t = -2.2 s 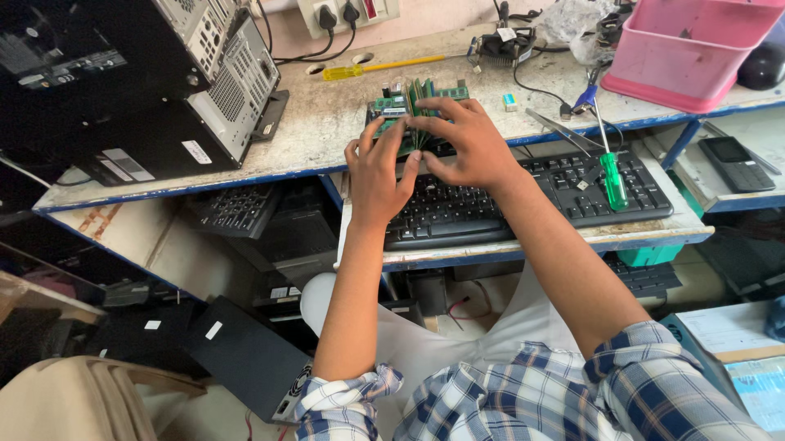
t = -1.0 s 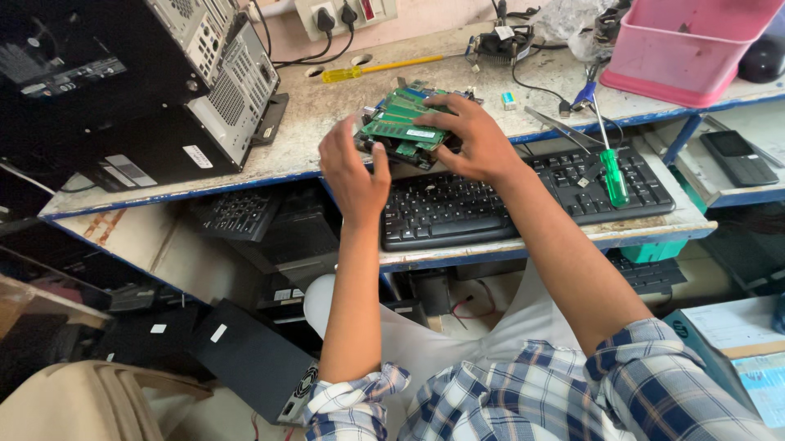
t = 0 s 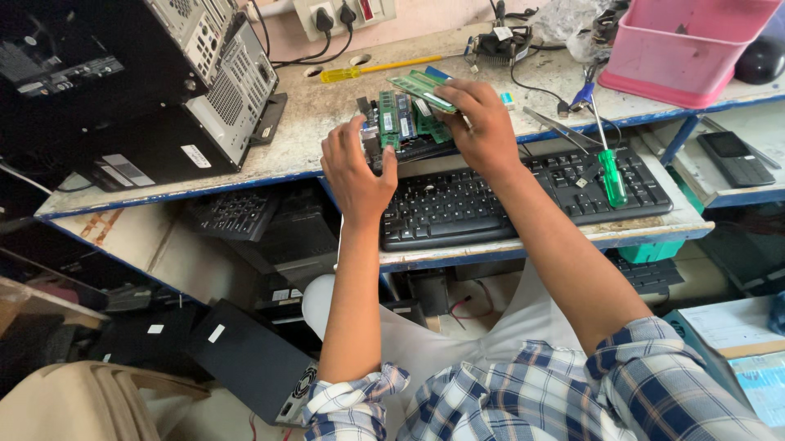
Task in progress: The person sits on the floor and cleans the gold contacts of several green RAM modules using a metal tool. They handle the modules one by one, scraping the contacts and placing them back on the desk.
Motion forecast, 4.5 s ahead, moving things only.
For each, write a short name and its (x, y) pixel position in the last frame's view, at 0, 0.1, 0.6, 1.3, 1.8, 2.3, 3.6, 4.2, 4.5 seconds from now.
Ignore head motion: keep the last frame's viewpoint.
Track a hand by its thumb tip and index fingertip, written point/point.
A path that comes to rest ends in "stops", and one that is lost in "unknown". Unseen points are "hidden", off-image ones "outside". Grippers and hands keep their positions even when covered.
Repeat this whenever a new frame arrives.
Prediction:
bunch of green RAM modules: (423, 92) (421, 94) (408, 110) (411, 111) (410, 117) stops
left hand: (388, 150)/(363, 121) (393, 149)/(362, 115) (389, 145)/(376, 128) (398, 150)/(379, 127) (399, 151)/(379, 128) (409, 153)/(379, 123) (419, 156)/(381, 126) stops
right hand: (441, 114)/(439, 91) (445, 118)/(436, 92) (430, 140)/(426, 107) (449, 138)/(444, 119) (492, 95)/(498, 87) (454, 111)/(448, 102) (474, 110)/(468, 96) (483, 89)/(473, 77) (423, 131)/(423, 105)

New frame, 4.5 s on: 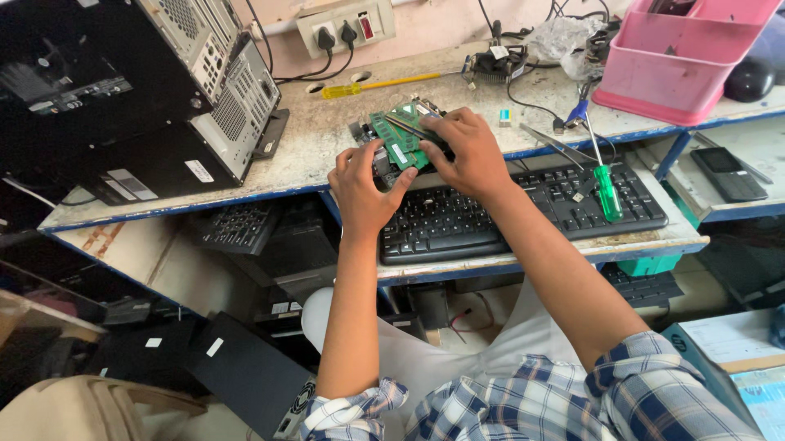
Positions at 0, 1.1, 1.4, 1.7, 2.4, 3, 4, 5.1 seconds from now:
bunch of green RAM modules: (405, 135) (406, 136) (406, 133) (410, 127) (419, 115) (420, 115) (428, 114) (328, 112)
black motherboard: (408, 141) (407, 144) (407, 140) (411, 139) (422, 136) (416, 135) (423, 138) (410, 124)
left hand: (417, 172)/(384, 143) (416, 177)/(388, 143) (400, 147)/(389, 141) (414, 135)/(389, 139) (438, 131)/(396, 121) (439, 120)/(391, 116) (445, 119)/(408, 114) (315, 99)/(328, 104)
right hand: (423, 148)/(422, 123) (412, 174)/(424, 128) (419, 153)/(433, 114) (419, 161)/(438, 110) (424, 161)/(465, 84) (417, 163)/(462, 86) (419, 163)/(463, 90) (411, 159)/(430, 147)

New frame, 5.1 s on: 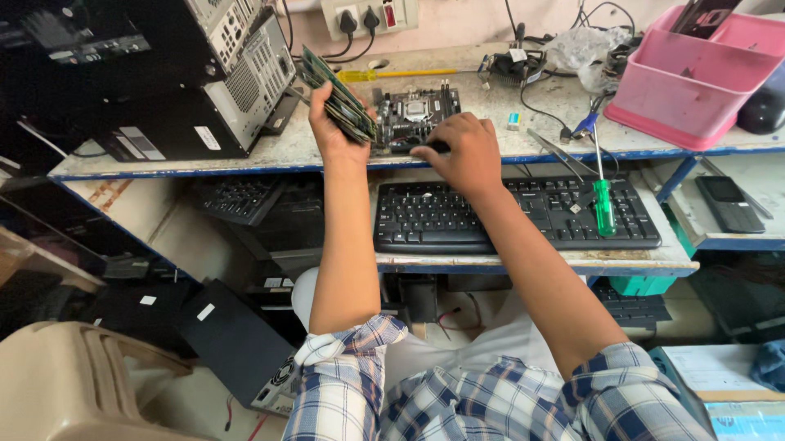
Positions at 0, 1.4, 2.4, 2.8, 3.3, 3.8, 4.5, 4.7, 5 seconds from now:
bunch of green RAM modules: (339, 98) (427, 94) (427, 100) (424, 102) stops
left hand: (327, 83)/(339, 90) (444, 113)/(432, 96) (435, 119)/(412, 90) (434, 120)/(418, 106) (424, 113)/(413, 98) (423, 113)/(416, 107) (424, 121)/(421, 114) stops
right hand: (415, 153)/(434, 144) (449, 121)/(445, 104) (439, 135)/(452, 95) (431, 138)/(437, 98) (438, 132)/(443, 100) (441, 132)/(451, 95) (436, 134)/(440, 100) (437, 135)/(440, 102) (439, 139)/(446, 105)

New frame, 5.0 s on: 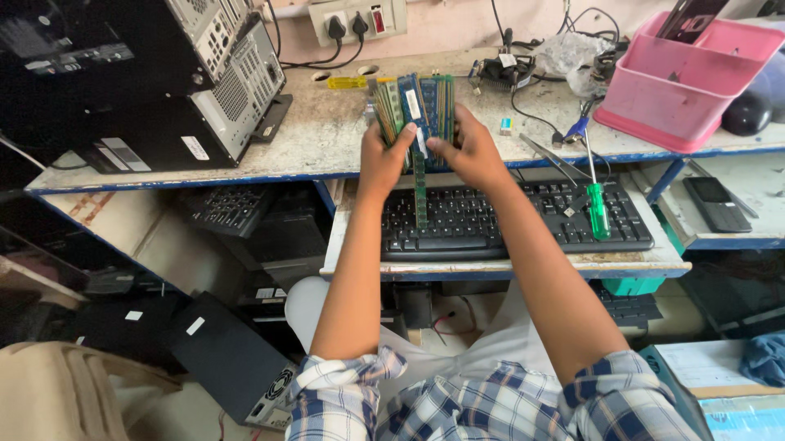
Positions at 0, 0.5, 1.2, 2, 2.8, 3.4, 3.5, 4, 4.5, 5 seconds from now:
bunch of green RAM modules: (415, 113) (421, 158) (437, 179) (433, 186) (425, 186) (422, 190) (420, 189) (423, 191) (422, 185) (416, 180)
blue RAM module: hidden hidden hidden (426, 183) (414, 184) (410, 185) (410, 186) (407, 187) (406, 215) (401, 230)
few green RAM modules: hidden hidden hidden hidden hidden (402, 198) (400, 197) (399, 206) (388, 217) (355, 223)
left hand: (414, 126)/(411, 121) (412, 161)/(415, 170) (451, 210)/(421, 180) (422, 192)/(399, 180) (427, 199)/(399, 176) (404, 199)/(399, 178) (405, 205)/(397, 183) (409, 201)/(394, 197) (381, 198)/(381, 197) (327, 212)/(331, 208)
right hand: (431, 144)/(437, 111) (437, 190)/(448, 153) (444, 199)/(465, 157) (455, 200)/(465, 166) (451, 203)/(456, 167) (447, 203)/(450, 170) (447, 202)/(453, 171) (444, 206)/(452, 183) (442, 206)/(451, 183) (412, 254)/(423, 229)

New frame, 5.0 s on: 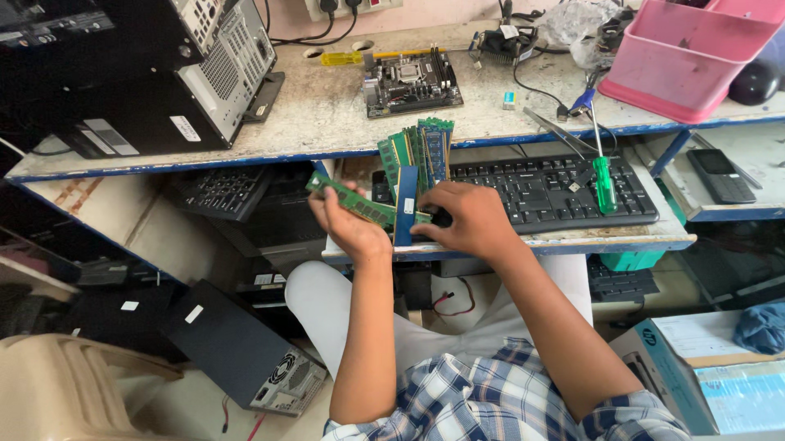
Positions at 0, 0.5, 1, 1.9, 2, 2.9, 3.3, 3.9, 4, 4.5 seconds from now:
blue RAM module: (406, 206) (406, 206) (417, 207) (417, 222) (418, 218) hidden hidden hidden hidden hidden
few green RAM modules: (356, 202) (362, 201) (353, 191) (369, 203) (366, 206) (338, 214) (337, 209) (328, 194) (327, 193) (359, 212)
left hand: (326, 191)/(331, 186) (338, 185)/(343, 180) (378, 181)/(344, 176) (366, 181)/(367, 177) (354, 180)/(358, 178) (309, 193)/(314, 198) (339, 186)/(337, 187) (346, 204)/(317, 201) (343, 209)/(316, 198) (357, 192)/(335, 186)
right hand: (416, 232)/(427, 206) (421, 226)/(429, 209) (435, 202)/(451, 203) (418, 224)/(416, 199) (413, 230)/(408, 207) (393, 270)/(389, 226) (396, 270)/(392, 228) (416, 248)/(391, 224) (423, 242)/(393, 225) (415, 236)/(411, 225)

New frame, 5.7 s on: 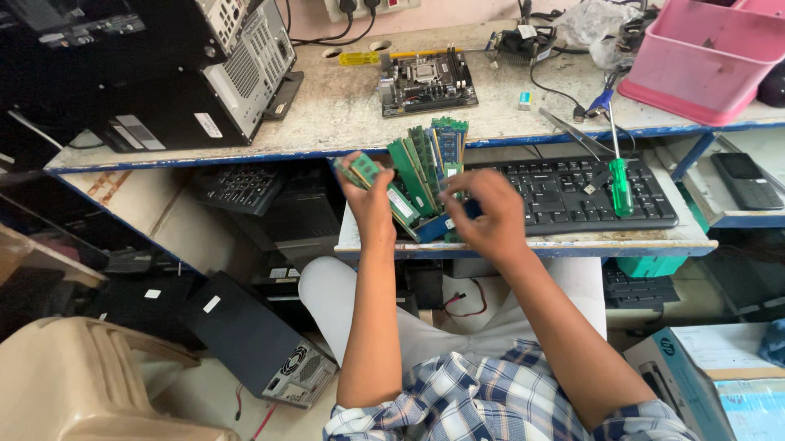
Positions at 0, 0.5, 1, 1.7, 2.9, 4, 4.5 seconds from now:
bunch of green RAM modules: (429, 159) (429, 159) (429, 159) (438, 170) (444, 166) (435, 159) (430, 154)
blue RAM module: (444, 222) (470, 200) (494, 175) (471, 200) (466, 175) (451, 163) (452, 157)
few green RAM modules: (380, 192) (364, 200) (368, 196) (403, 162) hidden hidden hidden
left hand: (388, 173)/(359, 155) (350, 170)/(341, 162) (336, 158)/(348, 153) (406, 167)/(393, 134) (451, 174)/(426, 161) (436, 186)/(406, 144) (433, 171)/(391, 133)
right hand: (445, 196)/(453, 190) (489, 179)/(505, 158) (485, 160)/(517, 121) (453, 212)/(470, 151) (463, 181)/(495, 136) (453, 183)/(473, 138) (441, 187)/(467, 132)

